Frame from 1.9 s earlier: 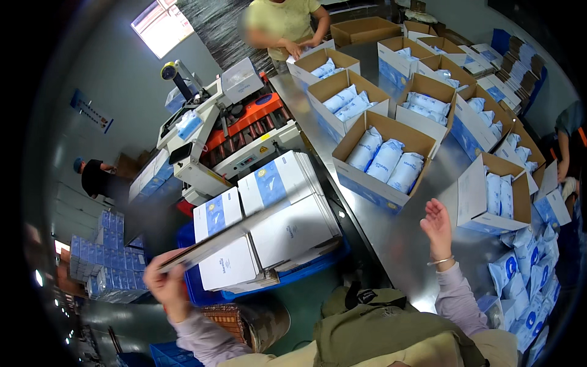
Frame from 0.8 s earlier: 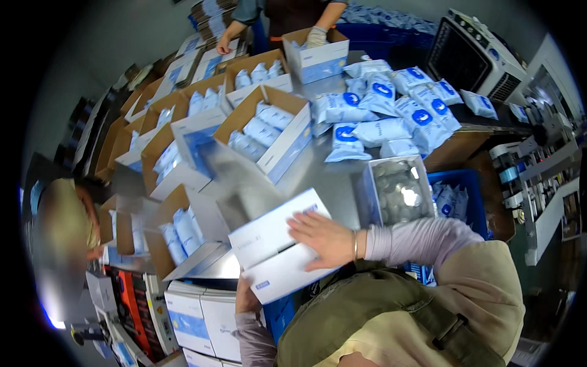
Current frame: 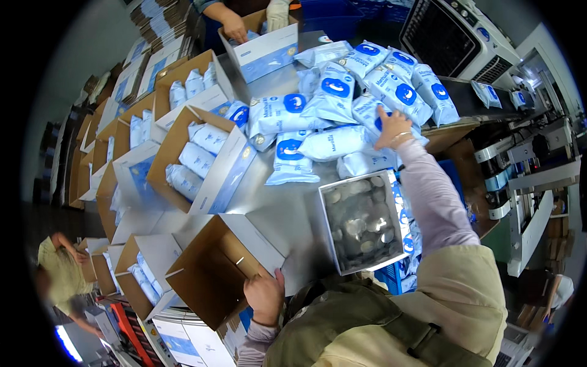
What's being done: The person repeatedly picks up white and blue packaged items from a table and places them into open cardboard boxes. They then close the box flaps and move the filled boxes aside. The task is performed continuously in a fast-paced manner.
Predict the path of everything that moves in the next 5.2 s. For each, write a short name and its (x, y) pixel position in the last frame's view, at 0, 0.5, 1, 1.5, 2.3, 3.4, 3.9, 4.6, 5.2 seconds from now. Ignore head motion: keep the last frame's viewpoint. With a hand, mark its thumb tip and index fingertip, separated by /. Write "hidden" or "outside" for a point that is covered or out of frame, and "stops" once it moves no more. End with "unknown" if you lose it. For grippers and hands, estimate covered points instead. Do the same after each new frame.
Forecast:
white and blue cardboard box: (225, 268) (204, 272) (199, 276) (190, 272) (217, 294) (217, 294) (217, 294) (233, 266) (254, 287)
blue and white wipes pack: (381, 119) (401, 137) (193, 278) (189, 286) (224, 291) stops
blue and white wipes pack: (292, 158) (292, 158) (292, 158) (292, 158) (277, 158) (214, 272) (237, 262) (241, 272) (244, 278)
blue and white wipes pack: hidden hidden hidden hidden (349, 108) (230, 266) (241, 255) (275, 277) (275, 277)
clear round plastic disc: hidden hidden hidden hidden hidden hidden hidden (361, 223) (378, 217)
left hand: (277, 272)/(263, 274) (271, 259)/(259, 259) (283, 250)/(272, 236) (264, 261)/(244, 243) (273, 177)/(252, 153) (220, 279)/(213, 263) (218, 253)/(211, 250) (240, 225)/(229, 232) (257, 249)/(245, 235)
right hand: (383, 144)/(384, 107) (408, 131)/(414, 108) (205, 255)/(207, 248) (194, 267)/(178, 252) (357, 118)/(363, 91) (245, 278)/(242, 243) (257, 261)/(246, 237) (364, 226)/(363, 212) (383, 208)/(384, 200)

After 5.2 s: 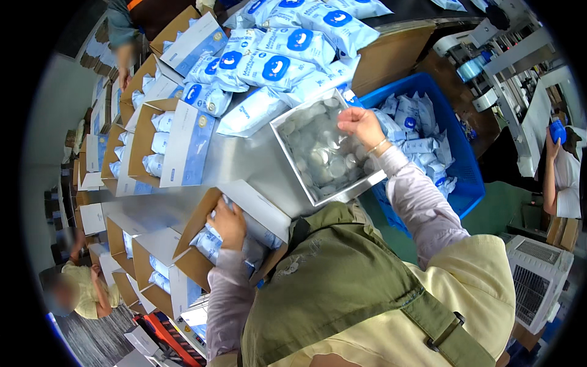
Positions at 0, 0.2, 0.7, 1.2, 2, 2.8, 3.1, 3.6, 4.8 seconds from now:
white and blue cardboard box: (231, 234) (231, 234) (231, 234) (231, 234) (226, 245) (164, 267) (159, 259) stops
white and blue cardboard box: (220, 341) (220, 341) (220, 341) (220, 341) (220, 341) (220, 341) (220, 341) (209, 357) (204, 222)
blue and white wipes pack: (234, 237) (159, 254) stops
clear round plastic disc: (338, 134) (342, 129) (325, 127) (244, 198) hidden hidden hidden hidden hidden
left hand: (236, 203)/(222, 194) (236, 213)/(222, 200) (314, 123)/(314, 121) (241, 196)/(234, 197) (260, 291)/(245, 288) (193, 287)/(190, 290) (195, 293)/(175, 299) outside (204, 271)/(192, 257)
right hand: (339, 123)/(338, 115) (344, 115)/(345, 111) (331, 123)/(332, 118) (341, 130)/(338, 124) (279, 208)/(277, 206) (176, 222)/(180, 225) (160, 215)/(170, 216) (202, 218)/(202, 209) (186, 217)/(161, 198)

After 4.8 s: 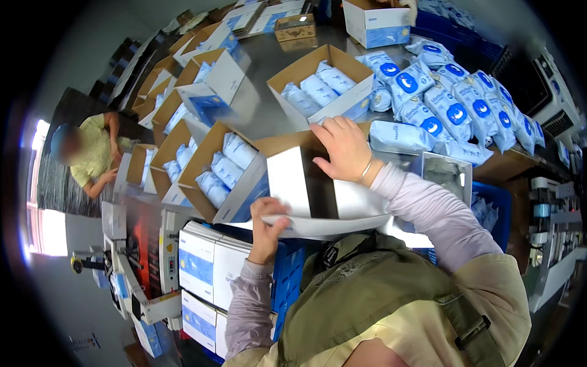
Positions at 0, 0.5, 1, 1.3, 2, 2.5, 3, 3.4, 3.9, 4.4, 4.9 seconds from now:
white and blue cardboard box: (321, 183) (330, 196) (345, 193) (312, 198) (330, 185) (349, 204) stops
blue and white wipes pack: (401, 137) (401, 137) (401, 137) (380, 117) (297, 194) (327, 212) stops
blue and white wipes pack: (424, 120) (424, 120) (424, 120) (424, 120) (424, 120) (378, 139) (349, 154) (363, 127) (316, 203) (334, 209) (355, 207)
blue and white wipes pack: (449, 112) (449, 112) (449, 112) (449, 112) (449, 112) (400, 118) (384, 128) (426, 119) (349, 197) (367, 210) (384, 205)
left hand: (293, 226)/(283, 204) (283, 199)/(285, 192) (338, 215)/(326, 213) (371, 219)/(361, 217) (399, 213)/(397, 208) (379, 147)/(380, 134) (367, 159)/(336, 141) (371, 159)/(354, 115) (320, 216)/(309, 188) (328, 187)/(326, 179) (347, 192)/(332, 182)
right hand: (323, 167)/(317, 132) (345, 233)/(341, 188) (395, 166)/(386, 140) (398, 134)/(396, 106) (295, 217)/(312, 188) (410, 129)/(410, 113) (384, 144)/(391, 118) (426, 148)/(435, 112) (353, 220)/(369, 172) (354, 172)/(355, 173) (371, 173)/(371, 171)

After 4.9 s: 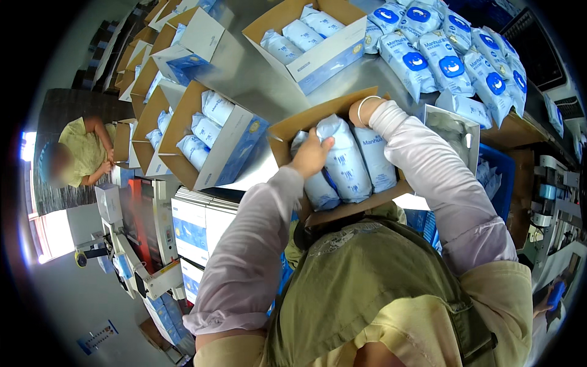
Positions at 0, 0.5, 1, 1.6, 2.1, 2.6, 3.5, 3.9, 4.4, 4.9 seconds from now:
white and blue cardboard box: (338, 158) (338, 158) (338, 158) (338, 158) (338, 158) (338, 158) (254, 146) (260, 145) (278, 135) (287, 57)
white and blue cardboard box: (307, 41) (307, 41) (307, 41) (307, 41) (307, 41) (307, 41) (307, 41) (296, 31) (198, 36) (198, 36)
blue and white wipes pack: (376, 156) (366, 145) stops
clear round plastic disc: hidden hidden hidden (459, 149) (368, 154) (343, 149) hidden hidden hidden hidden
left hand: (333, 141)/(317, 131) (340, 158)/(320, 126) (341, 159)/(326, 134) (346, 183)/(338, 164) (347, 184)/(338, 158) (332, 161)/(327, 148) (274, 188)/(263, 197) (282, 191)/(276, 188) (291, 189)/(283, 179) (218, 162)/(209, 162)
right hand: (361, 121)/(361, 119) (390, 139)/(381, 123) (449, 160)/(448, 150) (465, 149)/(465, 143) (380, 151)/(369, 140) (370, 158)/(344, 135) (349, 160)/(345, 125) (308, 56)/(326, 43) (317, 55)/(316, 48) (327, 72)/(330, 57)

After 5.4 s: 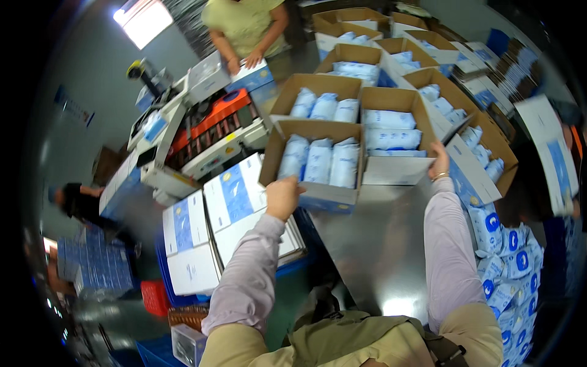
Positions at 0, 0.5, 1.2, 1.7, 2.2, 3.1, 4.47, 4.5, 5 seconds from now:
white and blue cardboard box: (225, 225) (226, 234) (369, 274) (408, 287) (410, 276) (422, 285) (410, 255) (407, 250) (423, 247)
blue and white wipes pack: hidden hidden hidden (483, 281) (483, 281) (483, 281) (376, 233) (375, 234) (389, 243)
blue and white wipes pack: hidden hidden hidden (493, 304) (493, 304) (493, 304) (493, 304) (493, 304) (482, 273)
blue and white wipes pack: hidden hidden hidden (494, 322) (494, 322) (494, 322) (494, 322) (494, 322) (484, 311)
left hand: (301, 193)/(292, 191) (282, 260)/(272, 238) (217, 284)/(213, 265) (322, 237)/(336, 229) (357, 321)/(374, 276) (405, 319)/(403, 313) (420, 313)/(427, 304) (418, 307)/(424, 297) (480, 296)/(481, 267)
right hand: (430, 146)/(428, 137) (390, 263)/(395, 251) (476, 301)/(488, 265) (477, 309)/(490, 296) (442, 265)/(466, 251) (458, 311)/(469, 301) (379, 241)/(380, 234) (386, 242)/(386, 231) (484, 321)/(496, 305)

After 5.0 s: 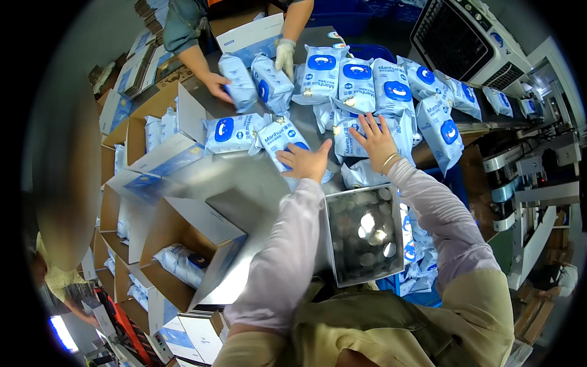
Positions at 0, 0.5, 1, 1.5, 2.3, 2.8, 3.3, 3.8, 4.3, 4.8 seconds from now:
white and blue cardboard box: (147, 298) (147, 298) (147, 298) (147, 298) (147, 298) (147, 298) (147, 298) (147, 298) (139, 286) (107, 283)
white and blue cardboard box: (191, 255) (191, 255) (191, 255) (191, 255) (191, 255) (191, 255) (191, 255) (258, 260) (181, 236) (124, 216)
blue and white wipes pack: (289, 149) (277, 176) (162, 255) (203, 245) (261, 250) (267, 254) stops
blue and white wipes pack: (367, 136) (327, 157) (180, 261) (223, 204) (292, 248) stops
clear round plastic disc: hidden hidden hidden hidden (367, 231) (348, 242) (261, 256) (255, 261) hidden hidden
left hand: (324, 153)/(285, 145) (280, 211)/(277, 176) (175, 256)/(176, 237) (196, 231)/(188, 229) (249, 218)/(238, 217) (269, 268)/(264, 252) (251, 269)/(253, 267) (213, 315)/(204, 311) (157, 296)/(152, 304) (157, 298)/(139, 301)
right hand: (370, 148)/(354, 127) (350, 157)/(328, 119) (191, 291)/(166, 261) (227, 225)/(222, 210) (371, 248)/(371, 234) (361, 249)/(352, 232) (273, 263)/(259, 252) (311, 271)/(308, 232) (217, 245)/(211, 214) (133, 232)/(141, 206)

